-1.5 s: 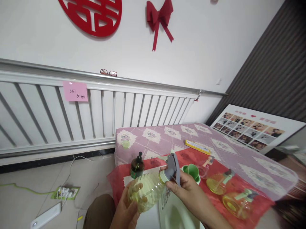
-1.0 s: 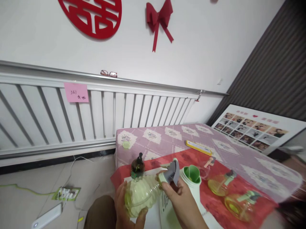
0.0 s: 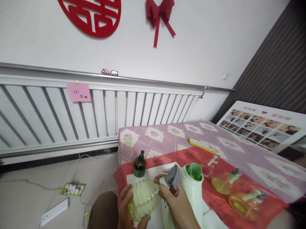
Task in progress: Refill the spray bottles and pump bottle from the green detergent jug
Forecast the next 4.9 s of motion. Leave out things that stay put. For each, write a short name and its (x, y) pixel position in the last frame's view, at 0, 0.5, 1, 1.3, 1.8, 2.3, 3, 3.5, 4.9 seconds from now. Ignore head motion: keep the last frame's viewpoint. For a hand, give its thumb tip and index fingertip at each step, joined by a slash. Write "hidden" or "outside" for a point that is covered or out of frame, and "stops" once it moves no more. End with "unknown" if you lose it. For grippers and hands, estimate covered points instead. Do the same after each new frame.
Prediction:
ribbed clear yellow spray bottle with grey trigger: (146, 197) (143, 201) (145, 197) (148, 201) (150, 206) (168, 203) (157, 161) (152, 161) (153, 164)
right hand: (160, 182)/(159, 177) (155, 188)/(152, 181) (158, 183)/(157, 178) (157, 193)/(155, 184) (172, 201)/(167, 188) (184, 178)/(187, 184) (158, 151)/(158, 147) (156, 155)/(156, 152) (192, 149)/(185, 141)

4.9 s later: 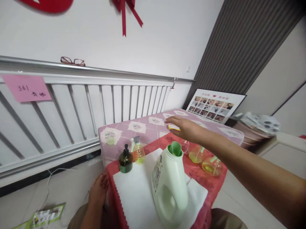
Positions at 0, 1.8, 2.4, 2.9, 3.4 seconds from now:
ribbed clear yellow spray bottle with grey trigger: (138, 153) hidden (158, 142) (149, 149) (156, 150)
right hand: (171, 129)/(164, 123) (184, 174)/(182, 172) stops

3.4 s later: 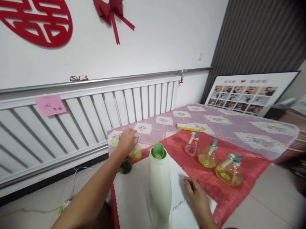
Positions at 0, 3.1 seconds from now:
ribbed clear yellow spray bottle with grey trigger: (136, 151) (127, 156)
smooth round yellow spray bottle: (229, 172) (150, 223)
grey and pale green spray head: (235, 158) (188, 198)
left hand: (137, 138)/(137, 132) outside/(132, 199)
right hand: (185, 181)/(184, 179) (165, 221)/(171, 202)

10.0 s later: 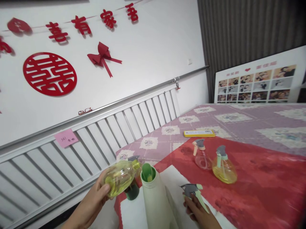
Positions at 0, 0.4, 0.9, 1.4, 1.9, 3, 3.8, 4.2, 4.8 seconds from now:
smooth round yellow spray bottle: hidden (122, 175) (122, 172) (123, 171) (123, 170) (123, 169) stops
right hand: (185, 194)/(182, 195) (185, 195)/(182, 195) (184, 196)/(183, 199) (185, 196)/(184, 201) stops

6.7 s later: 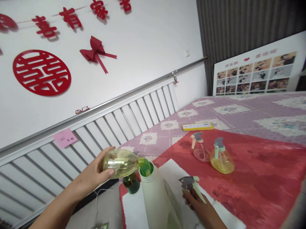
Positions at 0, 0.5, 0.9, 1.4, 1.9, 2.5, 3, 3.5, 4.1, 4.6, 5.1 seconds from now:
smooth round yellow spray bottle: (121, 163) (121, 163) (120, 163) (121, 163) (121, 163) (121, 162) (122, 159) (124, 156) (129, 154) (122, 158) (123, 192)
grey and pale green spray head: (190, 183) (190, 183) (190, 183) (190, 182) (190, 183) (190, 183) (189, 183) (189, 183) (189, 184) (196, 184) (208, 184)
left hand: (115, 165)/(115, 148) (116, 165)/(115, 148) (115, 166)/(114, 149) (116, 165)/(114, 148) (116, 165)/(114, 146) (117, 164)/(115, 144) (117, 163)/(116, 141) (120, 161)/(119, 137) (127, 164)/(129, 134) (118, 169)/(119, 139) (116, 188)/(126, 183)

